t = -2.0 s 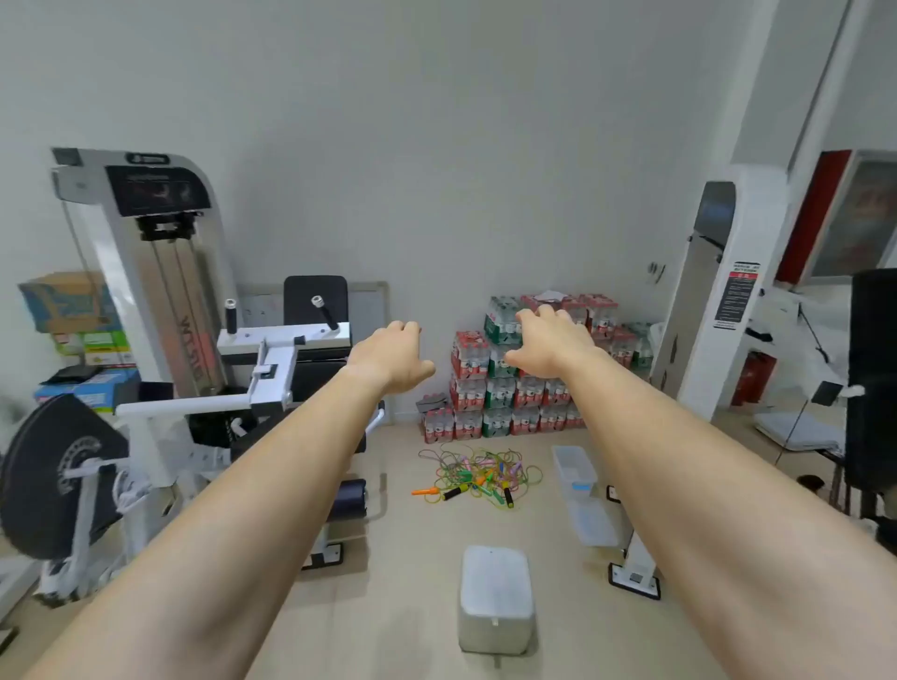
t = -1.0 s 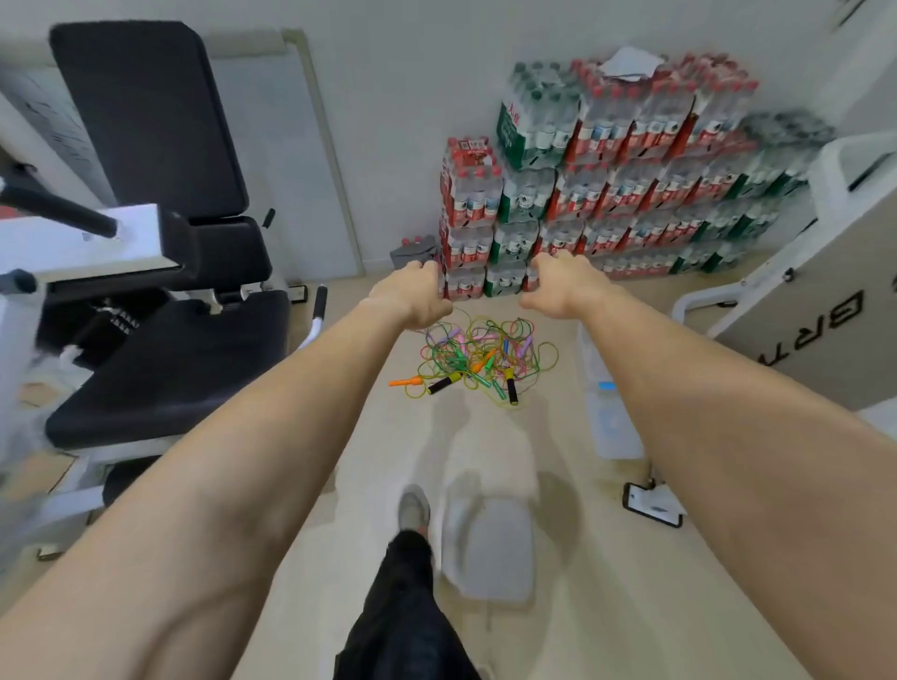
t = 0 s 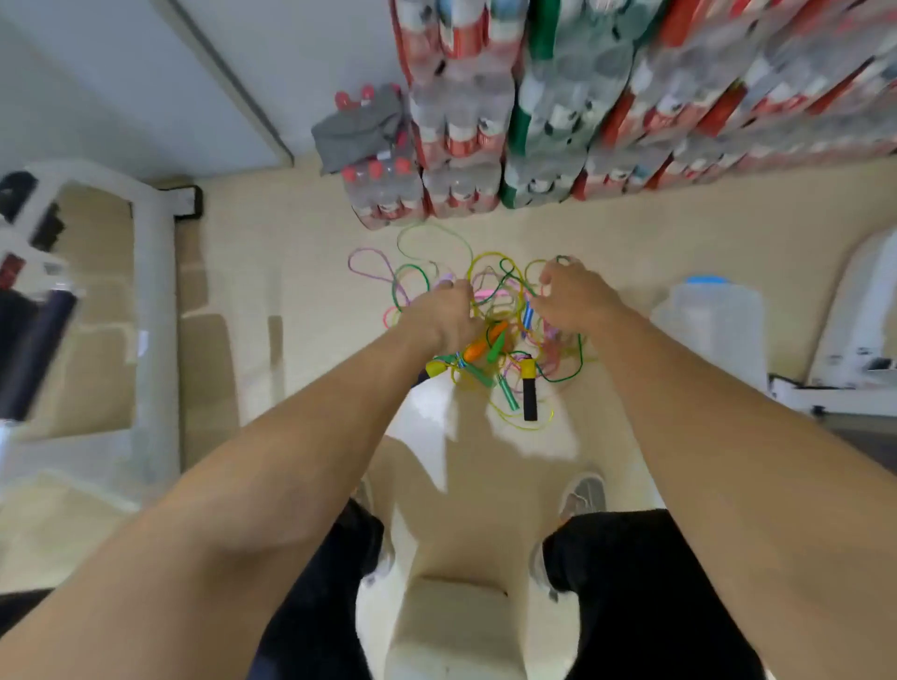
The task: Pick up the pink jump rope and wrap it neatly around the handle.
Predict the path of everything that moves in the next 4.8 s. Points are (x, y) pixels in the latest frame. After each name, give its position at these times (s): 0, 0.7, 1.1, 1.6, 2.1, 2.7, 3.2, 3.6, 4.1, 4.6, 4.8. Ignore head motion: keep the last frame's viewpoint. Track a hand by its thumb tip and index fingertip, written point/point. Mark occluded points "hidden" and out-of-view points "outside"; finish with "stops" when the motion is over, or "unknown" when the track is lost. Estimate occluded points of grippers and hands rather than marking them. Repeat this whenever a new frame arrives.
pink jump rope with black and yellow handles: (524, 381) (527, 372) (486, 392) (447, 413) (436, 389) (413, 374) (439, 374) (436, 390) (416, 380) (385, 363) (355, 359)
left hand: (479, 319)/(462, 296) (475, 376)/(472, 368) (514, 359)/(507, 372) (475, 410)/(483, 411) (464, 392)/(457, 362) (415, 320)/(416, 349) (448, 353)/(461, 350) (455, 354)/(463, 370) (423, 336)/(429, 348) (383, 341)/(388, 347) (358, 318)/(369, 327)
right hand: (536, 301)/(548, 290) (511, 373)/(539, 371) (476, 397)/(484, 393) (502, 415)/(506, 414) (492, 345)/(484, 353) (480, 391)/(484, 393) (483, 343)/(473, 347) (516, 319)/(492, 340) (466, 370)/(480, 357) (447, 359)/(445, 365) (459, 339)/(451, 347)

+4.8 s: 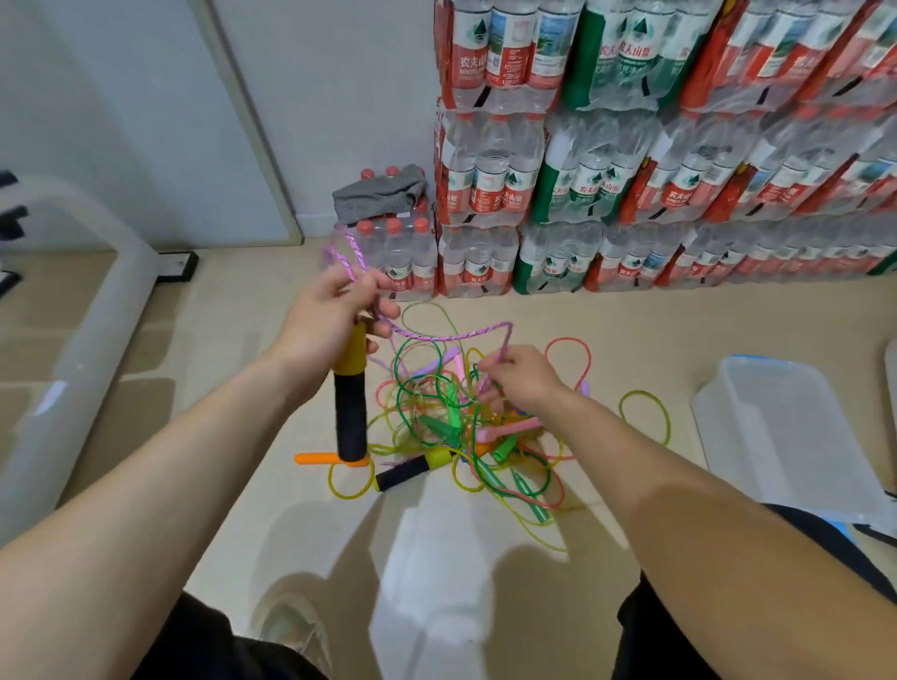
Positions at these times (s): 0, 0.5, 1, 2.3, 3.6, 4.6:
pink jump rope with black and yellow handles: (355, 351) (460, 370) (422, 344) (345, 338) (354, 337) (416, 341)
left hand: (372, 279)/(387, 290) (489, 381)/(497, 387) (445, 290)/(472, 301) (379, 301)/(387, 309) (385, 299)/(383, 299) (422, 276)/(434, 281)
right hand: (490, 368)/(480, 376) (481, 302)/(474, 310) (527, 401)/(483, 374) (479, 337)/(470, 347) (494, 348)/(482, 351) (465, 397)/(444, 375)

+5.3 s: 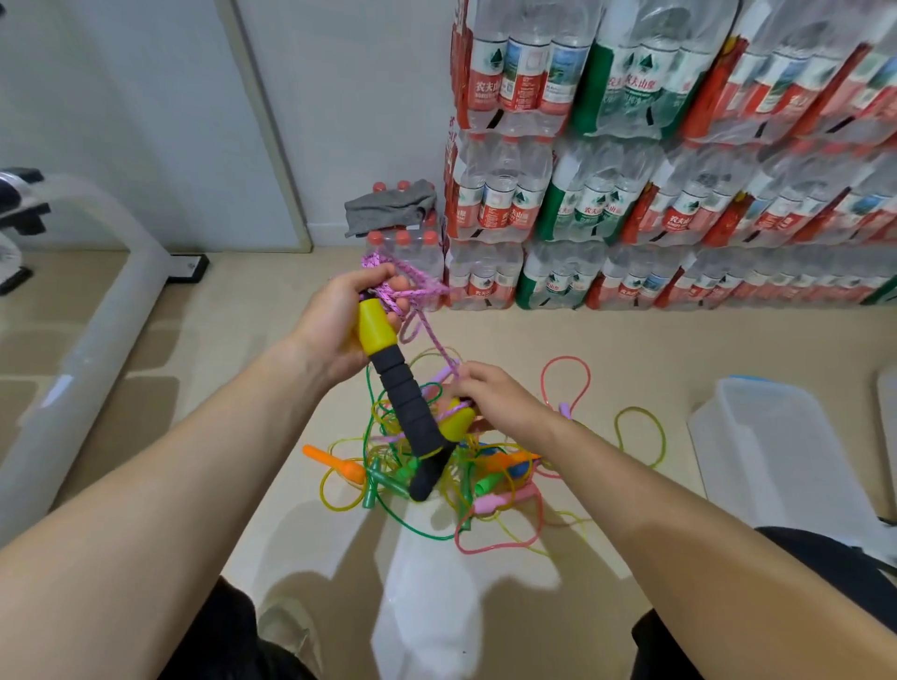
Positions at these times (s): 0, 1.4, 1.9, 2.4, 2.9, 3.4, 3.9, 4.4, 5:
pink jump rope with black and yellow handles: (392, 351) (492, 421) (463, 426) (502, 395) (504, 397) (510, 398) (508, 414) (497, 426) (474, 424)
left hand: (394, 273)/(399, 274) (522, 358)/(523, 345) (515, 427)/(529, 377) (492, 409)/(518, 381) (466, 334)/(472, 344) (529, 353)/(534, 357) (537, 370)/(527, 381) (545, 397)/(542, 404) (520, 394)/(517, 402)
right hand: (451, 390)/(457, 396) (536, 363)/(556, 365) (533, 361)/(533, 401) (533, 352)/(534, 354) (553, 324)/(538, 328) (532, 329)/(526, 337) (553, 334)/(550, 325) (551, 342)/(576, 335) (569, 307)/(571, 315)

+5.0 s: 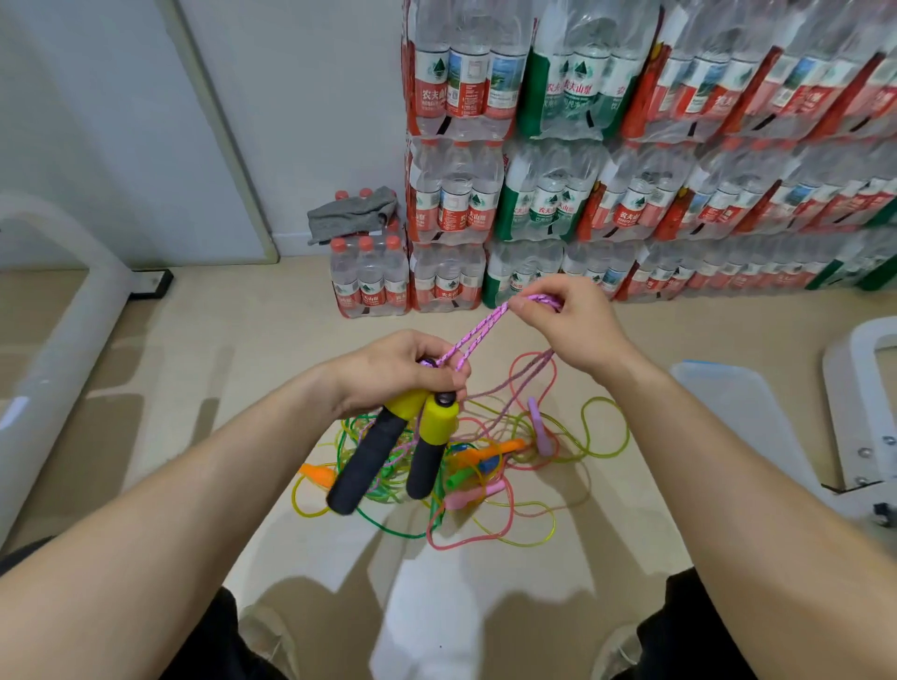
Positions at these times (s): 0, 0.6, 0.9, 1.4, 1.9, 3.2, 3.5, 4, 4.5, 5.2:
pink jump rope with black and yellow handles: (423, 414) (428, 382) (415, 373) (396, 362) (405, 353) (425, 397) (430, 395) (428, 398) (439, 385) (439, 399)
left hand: (465, 382)/(463, 389) (444, 303)/(454, 310) (407, 295)/(414, 302) (383, 278)/(376, 291) (417, 302)/(399, 299) (456, 357)/(465, 334) (458, 356)/(471, 333) (469, 348)/(451, 349) (462, 319)/(450, 329) (466, 347)/(465, 346)
right hand: (509, 298)/(511, 305) (498, 331)/(492, 357) (454, 365)/(471, 394) (433, 392)/(423, 403) (411, 415)/(397, 375) (482, 360)/(462, 365) (464, 347)/(471, 364) (477, 370)/(478, 366) (472, 358)/(468, 351) (482, 359)/(466, 343)

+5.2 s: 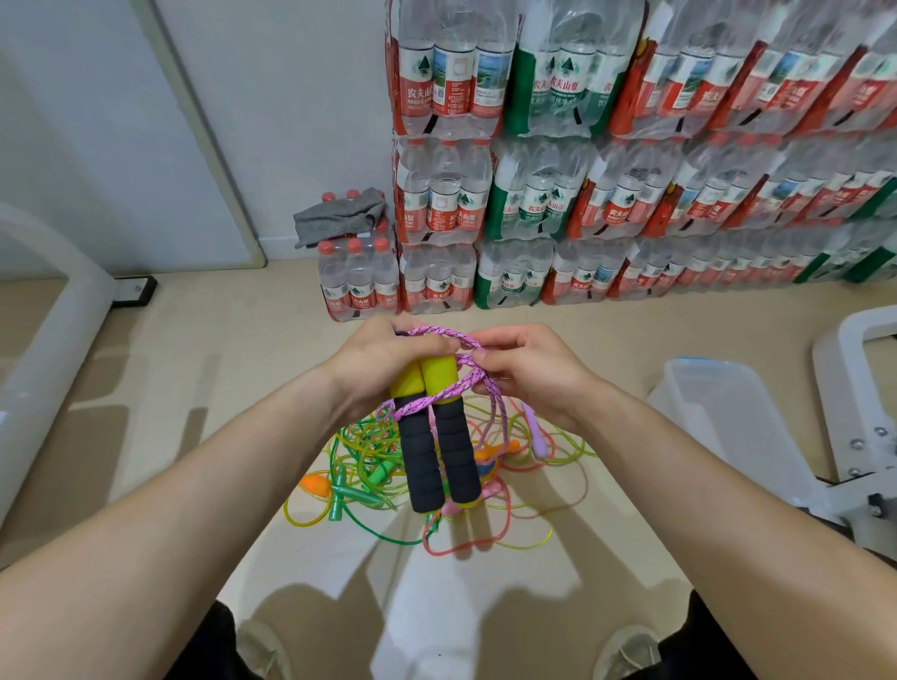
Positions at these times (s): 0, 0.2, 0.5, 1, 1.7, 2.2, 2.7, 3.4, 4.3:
pink jump rope with black and yellow handles: (432, 404) (444, 399) (440, 395) (438, 406) (428, 415) (427, 408) (416, 410) (383, 386) (371, 385)
left hand: (457, 350)/(456, 349) (454, 337)/(464, 337) (446, 328)/(453, 332) (450, 345)/(454, 347) (455, 357)/(443, 359) (453, 359)/(438, 358) (445, 365)/(429, 363) (390, 332)/(375, 337) (372, 331)/(360, 337)
right hand: (474, 362)/(457, 346) (474, 353)/(473, 338) (462, 349)/(452, 338) (458, 365)/(458, 368) (457, 378)/(456, 385) (465, 397)/(473, 392) (463, 374)/(465, 374) (496, 378)/(501, 370) (521, 375)/(528, 365)

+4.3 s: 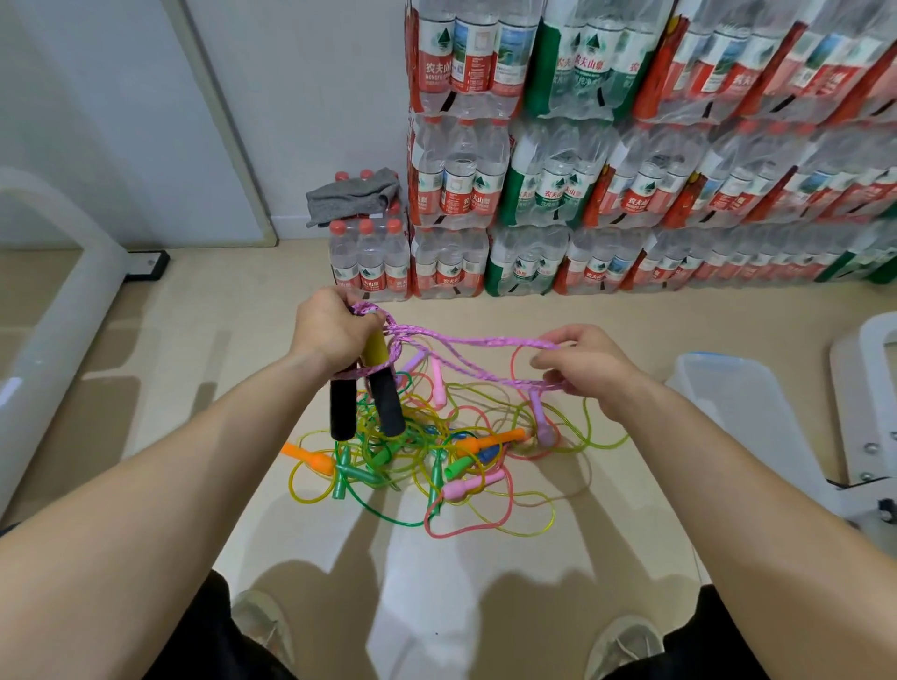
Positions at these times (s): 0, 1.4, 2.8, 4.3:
pink jump rope with black and yellow handles: (378, 365) (408, 386) (434, 370) (472, 401)
left hand: (382, 310)/(369, 316) (429, 330)/(415, 337) (441, 308)/(442, 307) (485, 350)/(463, 361)
right hand: (531, 361)/(538, 351) (472, 343)/(459, 353) (475, 316)/(471, 347) (497, 299)/(526, 333)

